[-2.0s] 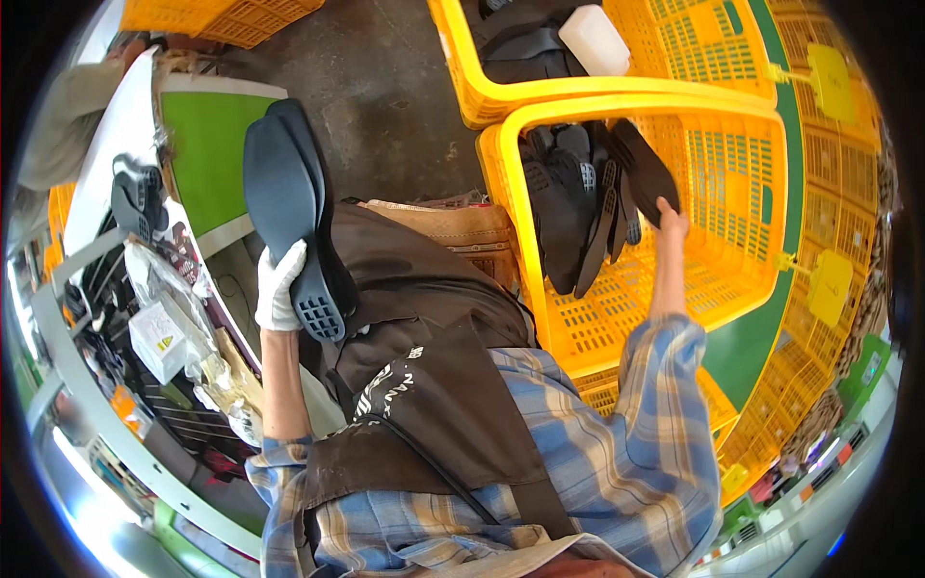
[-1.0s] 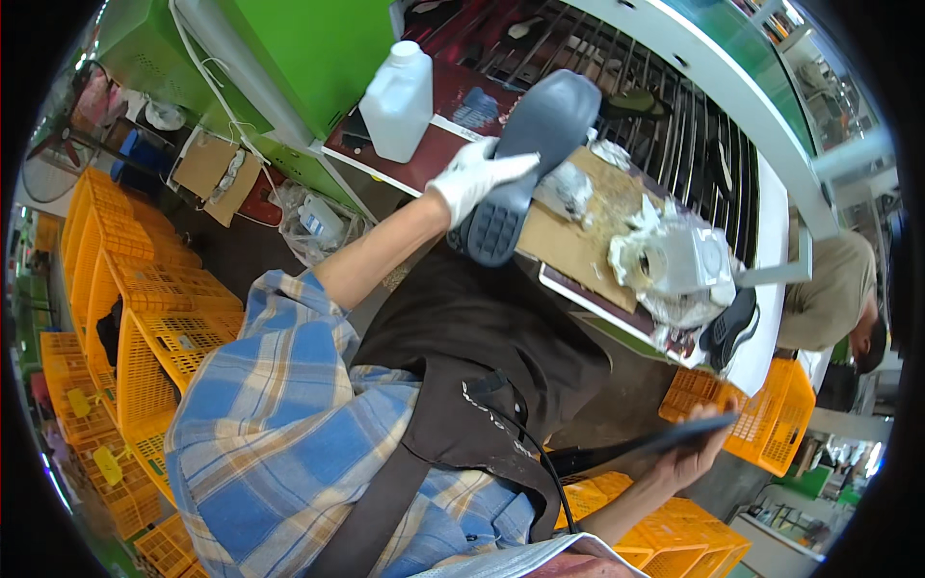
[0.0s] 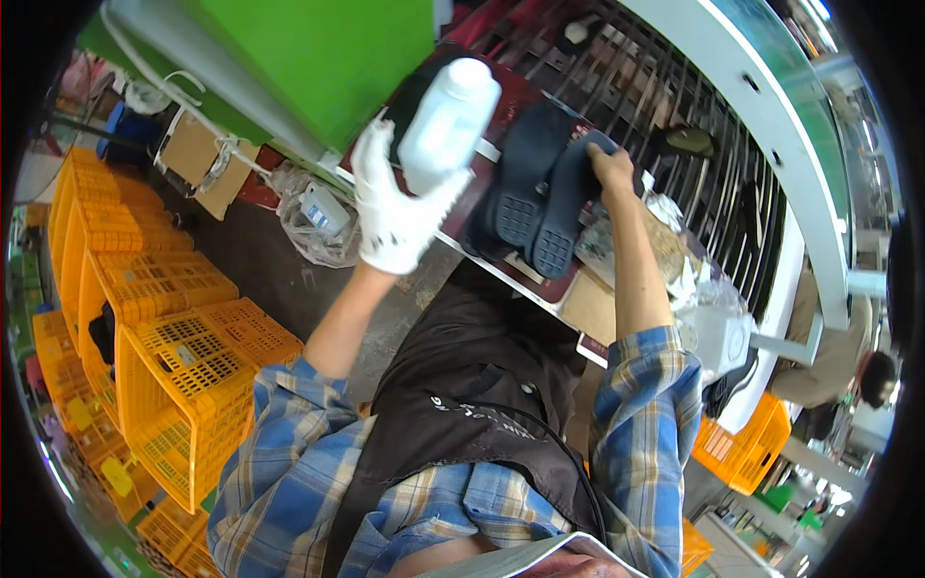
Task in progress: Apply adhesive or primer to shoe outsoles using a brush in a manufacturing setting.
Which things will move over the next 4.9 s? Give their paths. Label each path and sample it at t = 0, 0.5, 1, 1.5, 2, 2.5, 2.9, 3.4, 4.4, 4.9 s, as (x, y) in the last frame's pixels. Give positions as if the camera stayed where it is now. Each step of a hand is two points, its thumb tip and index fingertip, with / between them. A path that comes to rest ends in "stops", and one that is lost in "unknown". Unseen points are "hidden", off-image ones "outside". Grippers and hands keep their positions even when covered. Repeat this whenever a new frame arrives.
white plastic jug: (447, 127) (449, 121) (444, 119) (445, 120) (445, 120) (445, 120) (450, 117) (502, 116) (493, 129) (493, 129)
smartphone: (409, 98) (409, 98) (409, 98) (409, 98) (409, 98) (409, 98) (409, 98) (409, 98) (391, 142) (393, 148)
left hand: (446, 174)/(392, 129) (424, 93)/(407, 82) (426, 101)/(399, 80) (443, 134)/(411, 98) (544, 285)/(543, 226) (497, 260)/(514, 236) (449, 163)/(395, 105) (523, 170)/(461, 130) (418, 123)/(397, 112) (416, 116)/(395, 109)
right hand: (592, 145)/(612, 148) (628, 267)/(634, 244) (616, 288)/(613, 274) (626, 317)/(627, 305) (640, 342)/(643, 333) (542, 284)/(563, 250) (558, 287)/(578, 257) (557, 286)/(574, 255) (574, 313)/(580, 295) (649, 357)/(655, 346)

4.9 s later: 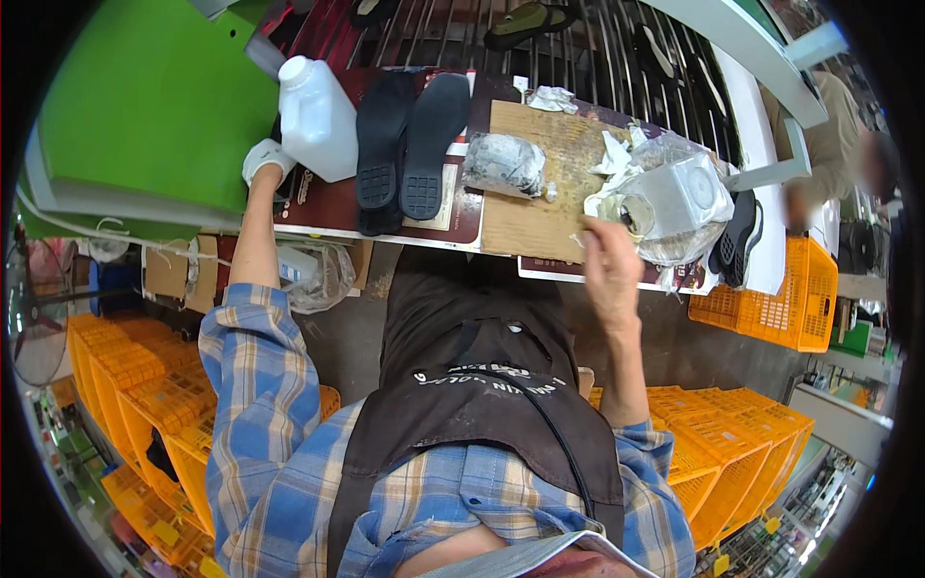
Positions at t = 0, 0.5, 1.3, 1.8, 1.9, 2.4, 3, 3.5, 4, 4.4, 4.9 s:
smartphone: (289, 181) (287, 144) (277, 156) (279, 154) (278, 159) stops
left hand: (294, 145)/(280, 149) (310, 142)/(279, 150) (283, 181)/(275, 172) (298, 178)/(263, 154) (300, 186)/(261, 161) (303, 197)/(267, 171) (304, 191)/(270, 170) (267, 210)/(261, 196) (444, 224)/(425, 174) (433, 196)/(435, 162) (402, 156)/(393, 146)
right hand: (590, 237)/(589, 222) (618, 228)/(615, 214) (599, 226)/(595, 214) (598, 226)/(594, 215) (597, 225)/(594, 214) (606, 228)/(602, 215) (610, 231)/(606, 220) (633, 224)/(640, 210) (651, 216)/(659, 202) (651, 225)/(660, 212) (644, 224)/(650, 212)

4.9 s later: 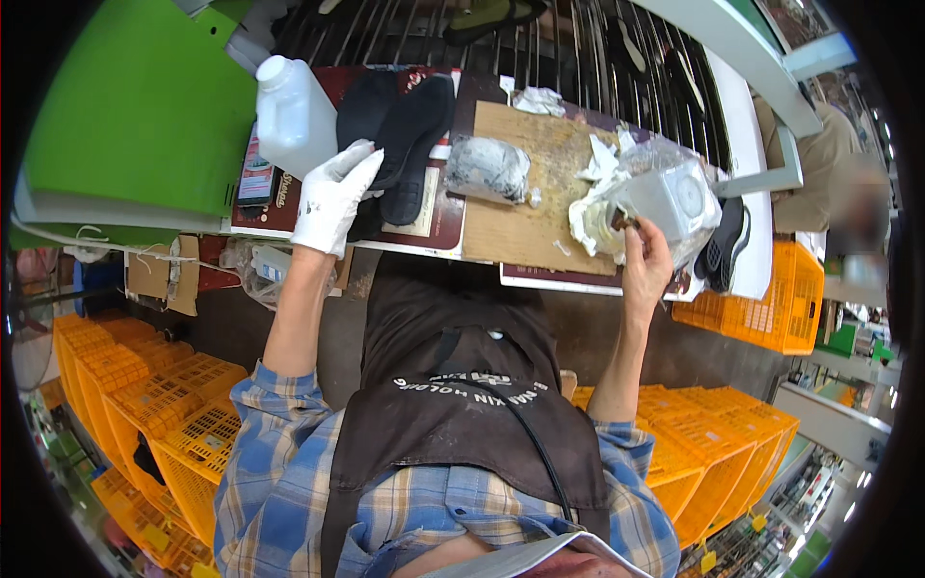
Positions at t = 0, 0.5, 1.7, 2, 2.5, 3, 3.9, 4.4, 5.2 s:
black outsole: (405, 130) (435, 126) (492, 206) (484, 212) (468, 207) (465, 203) (453, 220) (457, 206) (487, 195)
small glue brush: (623, 220) (646, 214) (512, 185) (517, 171) (524, 142) (521, 104) (449, 209) (468, 152) (476, 260)
left hand: (381, 160)/(373, 149) (444, 214)/(427, 170) (493, 277)/(502, 260) (482, 278)/(492, 262) (460, 273)/(466, 225) (444, 268)/(451, 218) (444, 257)/(455, 221) (451, 269)/(457, 214) (405, 211)/(469, 204)
right hand: (630, 230)/(637, 218) (656, 227)/(659, 214) (545, 158)/(543, 147) (548, 146)/(546, 138) (540, 130)/(537, 121) (520, 111)/(518, 102) (456, 159)/(445, 150) (491, 157)/(483, 142) (507, 282)/(496, 265)

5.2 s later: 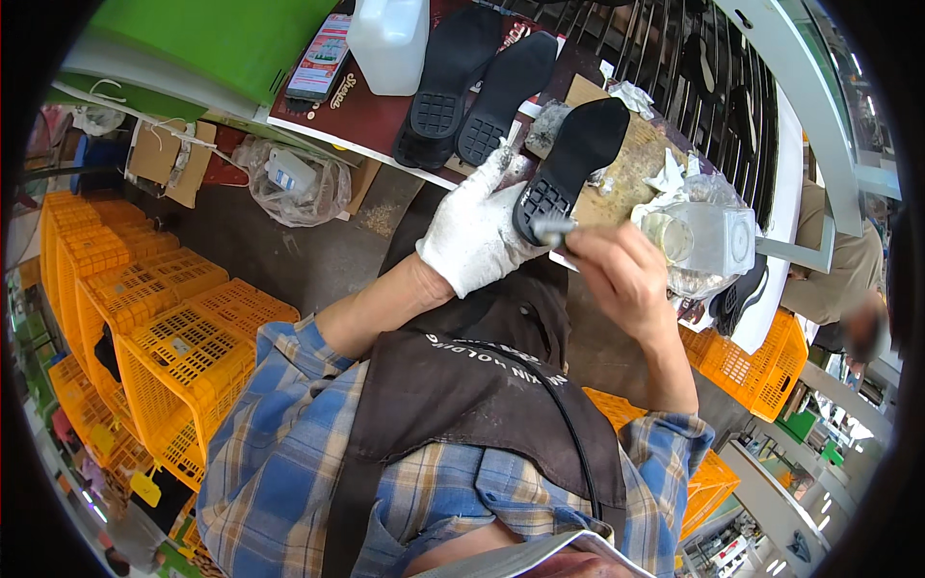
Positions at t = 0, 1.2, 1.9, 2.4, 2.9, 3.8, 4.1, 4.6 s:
small glue brush: (556, 230) (614, 153) (653, 125) (623, 97) (561, 132) (710, 180) (678, 185) (650, 195)
left hand: (488, 154)/(557, 170) (537, 191)/(577, 197) (502, 188)/(539, 178) (488, 189)/(523, 166) (479, 188)/(519, 163) unknown
right hand: (576, 261)/(581, 242) (638, 153)/(642, 141) (655, 126)/(655, 119) (635, 95)/(636, 85) (588, 110)/(582, 98) (732, 200)/(735, 180) (699, 196)/(701, 180) (669, 208)/(675, 191)

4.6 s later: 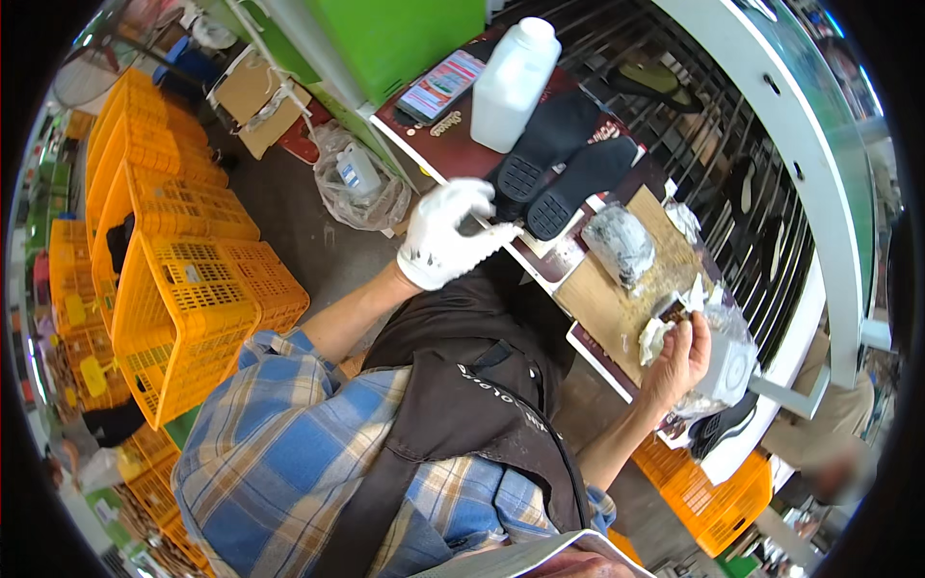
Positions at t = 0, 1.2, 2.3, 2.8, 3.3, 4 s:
black outsole: (580, 185) (580, 185) (595, 175) (586, 160) (634, 247) (619, 280)
small glue brush: (671, 309) (662, 319) (692, 357) (677, 353) (677, 356) (659, 247)
left hand: (507, 233)/(493, 204) (464, 100)/(441, 69) (561, 206)/(579, 182) (555, 157)/(545, 128) (585, 284)/(594, 251) (588, 333)/(594, 321)
right hand: (684, 325)/(693, 311) (676, 334)/(686, 321) (695, 362)/(706, 359) (679, 354)/(688, 352) (677, 363)/(688, 360) (661, 268)/(674, 258)

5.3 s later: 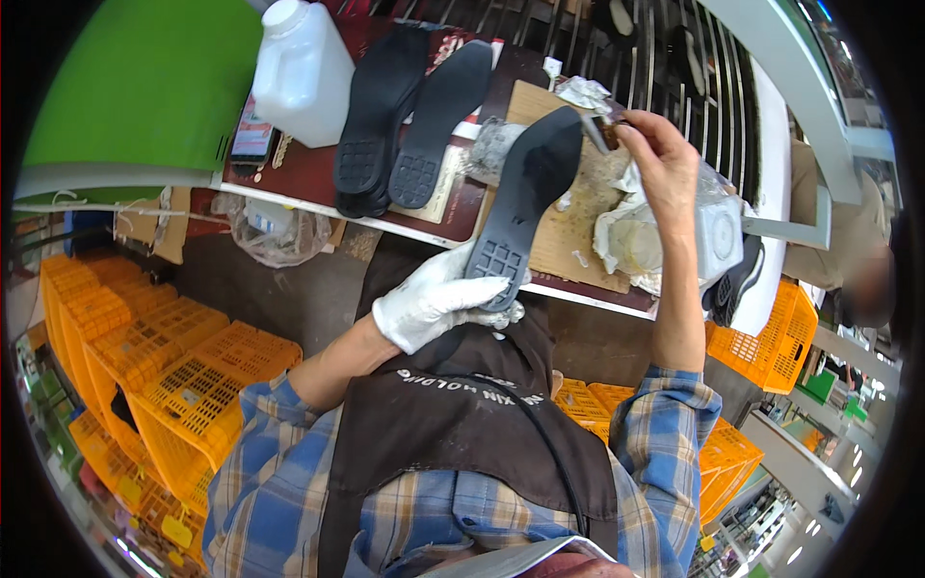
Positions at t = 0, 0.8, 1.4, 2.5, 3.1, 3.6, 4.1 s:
black outsole: (520, 205) (513, 193) (509, 196) (508, 195) (511, 188) (500, 197) (509, 202)
small glue brush: (601, 133) (592, 135) (609, 108) (544, 131) (537, 108) (507, 140) (502, 150)
left hand: (498, 284)/(514, 260) (495, 263)/(503, 240) (483, 267)/(494, 223) (502, 257)/(504, 202) (506, 249)/(509, 201) (489, 258)/(497, 206) (517, 264)/(513, 199)
right hand: (622, 131)/(623, 117) (611, 133)/(610, 115) (620, 101)/(626, 92) (558, 107)/(553, 99) (545, 109)/(537, 99) (532, 123)/(525, 109) (531, 147)/(525, 135)

